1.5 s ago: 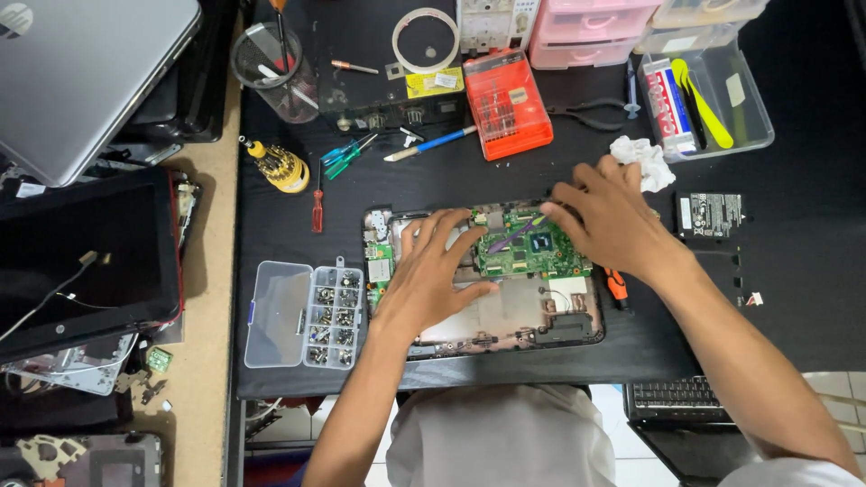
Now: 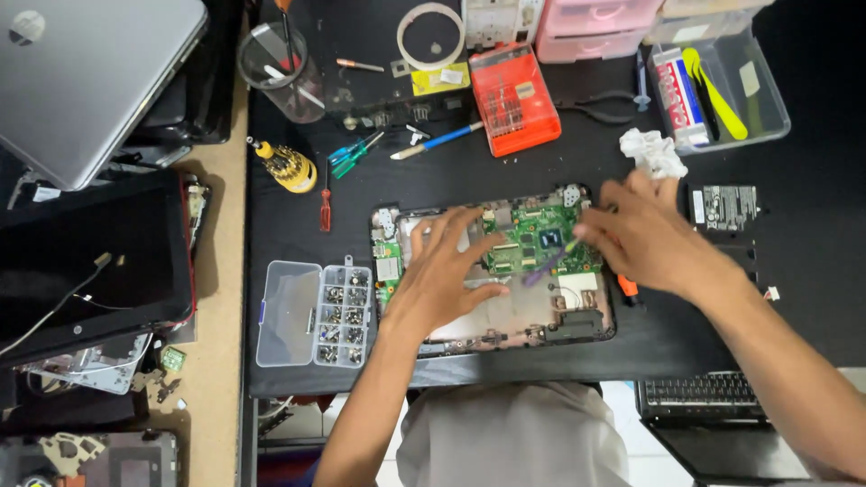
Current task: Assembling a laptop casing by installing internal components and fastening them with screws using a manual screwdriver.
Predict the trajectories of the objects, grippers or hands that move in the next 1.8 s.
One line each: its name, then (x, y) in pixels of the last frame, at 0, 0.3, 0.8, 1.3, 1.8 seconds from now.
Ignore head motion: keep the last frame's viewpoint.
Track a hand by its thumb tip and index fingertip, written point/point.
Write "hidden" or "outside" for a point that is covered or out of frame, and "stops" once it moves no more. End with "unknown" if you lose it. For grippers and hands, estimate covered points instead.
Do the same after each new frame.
purple toothbrush: (553, 260) (573, 251) (604, 232) (616, 248) (610, 244)
left hand: (506, 290)/(504, 240) (510, 289)/(520, 268) stops
right hand: (577, 236)/(594, 243) (619, 224)/(606, 231) (640, 208)/(645, 208) (636, 230)/(642, 228) (648, 228)/(652, 225)

